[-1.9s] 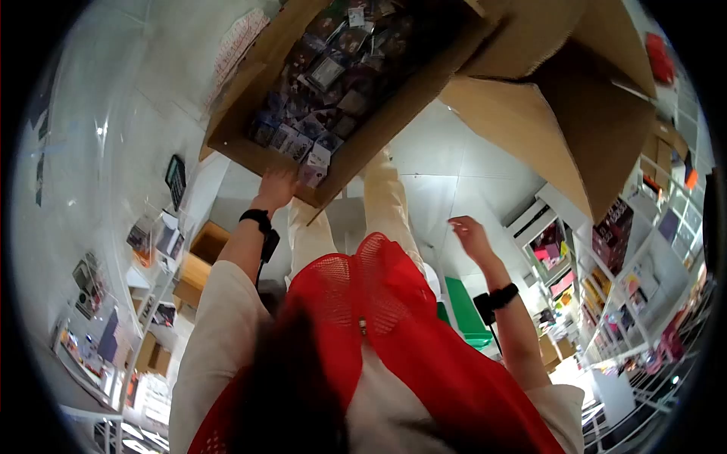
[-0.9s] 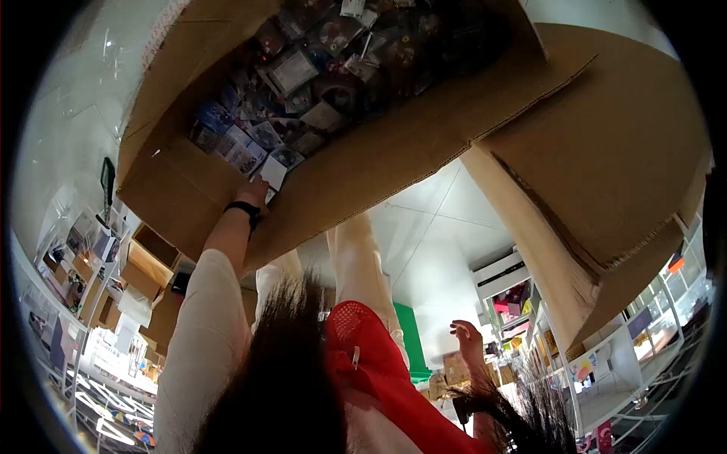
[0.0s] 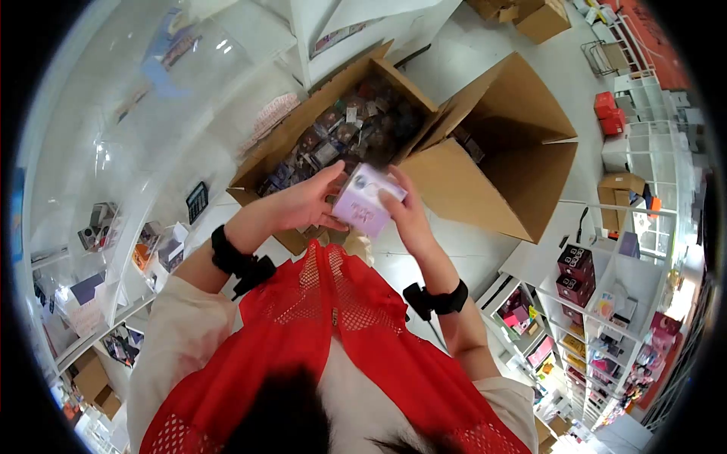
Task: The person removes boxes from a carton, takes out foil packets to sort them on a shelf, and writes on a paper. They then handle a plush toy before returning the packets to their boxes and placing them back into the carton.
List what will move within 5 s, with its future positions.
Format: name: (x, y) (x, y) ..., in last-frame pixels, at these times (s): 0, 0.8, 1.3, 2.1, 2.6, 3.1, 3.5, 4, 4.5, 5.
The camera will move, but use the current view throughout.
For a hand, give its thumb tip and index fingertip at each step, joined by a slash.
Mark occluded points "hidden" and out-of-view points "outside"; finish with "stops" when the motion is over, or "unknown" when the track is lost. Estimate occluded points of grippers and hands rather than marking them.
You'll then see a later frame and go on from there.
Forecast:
small purple box: (368, 200) (424, 199) (541, 212) (520, 226) (522, 170) (534, 147) (521, 150) (521, 152) (520, 147) (510, 151)
stack of silver foil packets: hidden hidden hidden hidden (591, 198) (603, 162) (576, 157) (573, 158) (570, 153) (554, 158)
left hand: (340, 167)/(361, 186) (470, 237)/(474, 265) (595, 299)/(580, 275) (574, 296)/(591, 251) (582, 205)/(596, 166) (601, 160)/(601, 139) (585, 146)/(578, 150) (575, 131)/(575, 140) (566, 148)/(569, 136) (546, 151)/(552, 142)
right hand: (381, 194)/(388, 169) (492, 326)/(484, 272) (606, 301)/(593, 279) (602, 294)/(607, 266) (615, 212)/(621, 199) (612, 187)/(616, 187) (595, 185)/(599, 177) (593, 187)/(596, 181) (594, 177)/(594, 171) (567, 161)/(566, 157)

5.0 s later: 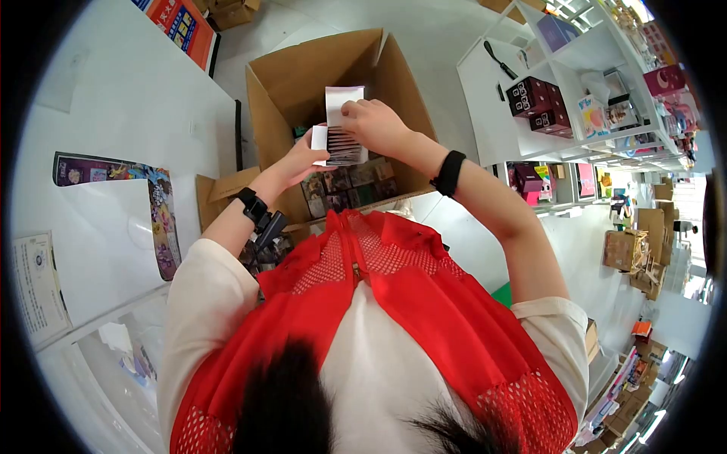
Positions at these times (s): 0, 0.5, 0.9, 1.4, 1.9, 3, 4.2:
small purple box: (343, 138) (347, 129) (344, 129) (316, 136) (257, 295) outside (202, 421)
stack of silver foil packets: (344, 145) hidden hidden hidden hidden hidden (185, 426)
left hand: (328, 157)/(331, 126) (343, 154)/(343, 131) (341, 145)/(340, 126) (317, 151)/(304, 132) (256, 315)/(214, 306) outside (204, 430)/(205, 426)
right hand: (356, 131)/(351, 128) (354, 141)/(356, 140) (354, 134)/(355, 128) (328, 150)/(317, 131) (275, 288)/(250, 282) outside (177, 421)/(178, 422)

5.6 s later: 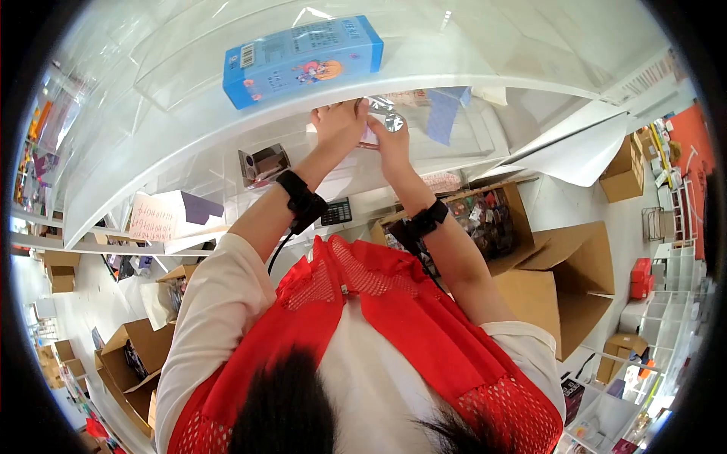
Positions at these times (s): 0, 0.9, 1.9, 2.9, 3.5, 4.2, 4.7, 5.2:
stack of silver foil packets: (382, 116) (396, 145) (358, 139) (374, 158) (334, 167) (351, 165) (330, 163) (336, 153)
small pile of silver foil packets: hidden hidden (393, 142) (410, 127) (394, 142) (399, 132) (389, 138) (406, 111)
left hand: (365, 104)/(353, 94) (390, 131)/(384, 134) (357, 144)/(355, 137) (364, 149)/(374, 148) (335, 157)/(345, 150) (352, 154)/(360, 151) (330, 152)/(340, 152) (340, 162)/(348, 139)
right hand: (367, 121)/(380, 111) (408, 147)/(408, 140) (407, 138)/(410, 133) (386, 144)/(381, 138) (408, 131)/(421, 129) (368, 145)/(370, 141) (391, 140)/(398, 143) (410, 129)/(413, 125)

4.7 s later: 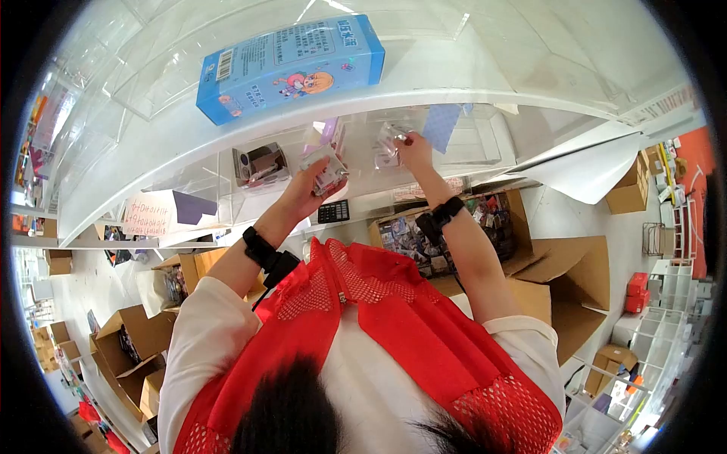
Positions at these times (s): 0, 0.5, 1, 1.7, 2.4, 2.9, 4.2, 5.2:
stack of silver foil packets: (325, 170) (331, 161) (338, 152) (331, 154) (333, 154) (339, 166) (327, 168) (309, 177)
small pile of silver foil packets: (390, 144) (405, 135) (405, 135) (405, 135) (405, 135) (405, 135) (405, 135) (389, 144)
left hand: (326, 159)/(336, 158) (336, 172)/(345, 146) (345, 155)/(345, 146) (344, 160)/(345, 148) (341, 167)/(343, 138) (345, 165)/(349, 155) (326, 174)/(330, 170) (308, 188)/(318, 182)
right hand: (393, 143)/(400, 147) (413, 138)/(416, 133) (404, 132)/(404, 122) (371, 147)/(370, 144) (394, 137)/(389, 130) (353, 159)/(361, 150) (383, 125)/(382, 118) (385, 158)/(396, 149)

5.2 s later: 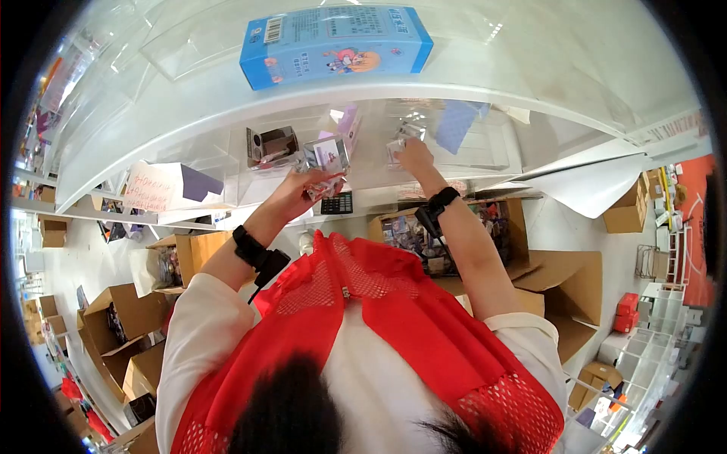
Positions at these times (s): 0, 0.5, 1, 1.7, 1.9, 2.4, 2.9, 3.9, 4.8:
small purple box: (344, 124) (344, 124) (344, 124) (344, 124) (344, 124) (344, 124) (344, 124) (344, 124) (340, 144)
stack of silver foil packets: (326, 162) (337, 153) (339, 148) (334, 145) (335, 143) (334, 150) (332, 147) (345, 164) (360, 119)
left hand: (324, 172)/(334, 168) (342, 162)/(351, 152) (354, 167)/(361, 151) (339, 158)/(345, 145) (338, 155)/(343, 143) (342, 160)/(344, 136) (345, 160)/(344, 128) (344, 154)/(329, 140) (335, 163)/(331, 155)
right hand: (397, 153)/(408, 146) (354, 148)/(353, 147) (382, 129)/(381, 118) (394, 128)/(386, 124) (395, 130)/(388, 126) (377, 146)/(375, 139) (390, 146)/(388, 139) (348, 154)/(340, 156) (352, 125)/(372, 112)

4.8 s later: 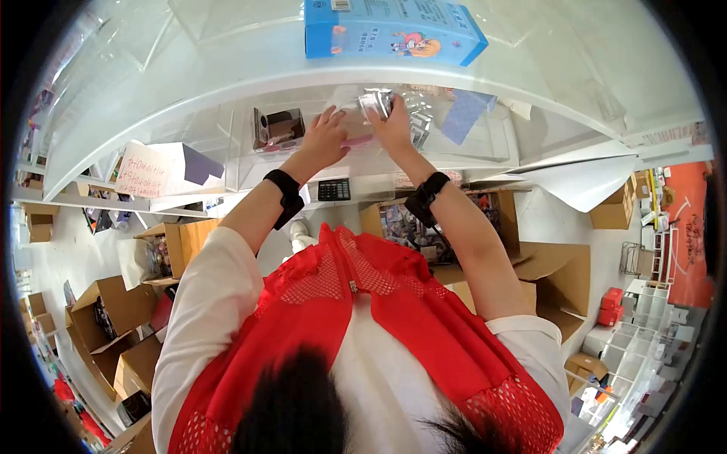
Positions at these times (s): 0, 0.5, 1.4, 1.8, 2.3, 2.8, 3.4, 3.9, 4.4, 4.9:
stack of silver foil packets: (376, 104) (356, 113) (367, 118) (367, 118) (367, 118) hidden hidden hidden hidden hidden
single silver foil packet: hidden hidden hidden hidden (415, 120) (393, 140) (392, 143) (365, 140) stops
left hand: (345, 147)/(341, 140) (347, 146)/(349, 137) (356, 133)/(347, 133) (365, 123)/(357, 127) (354, 116)/(355, 118) (387, 138)/(382, 142) (391, 137)/(390, 139) (357, 141)/(359, 140) stops
right hand: (367, 110)/(386, 99) (352, 131)/(360, 115) (411, 122)/(422, 111) (409, 145)/(419, 137) (426, 124)/(430, 125) (406, 138)/(408, 136) (422, 140)/(420, 140) (405, 146)/(422, 131) (407, 137)/(423, 129) (416, 136)/(421, 132)

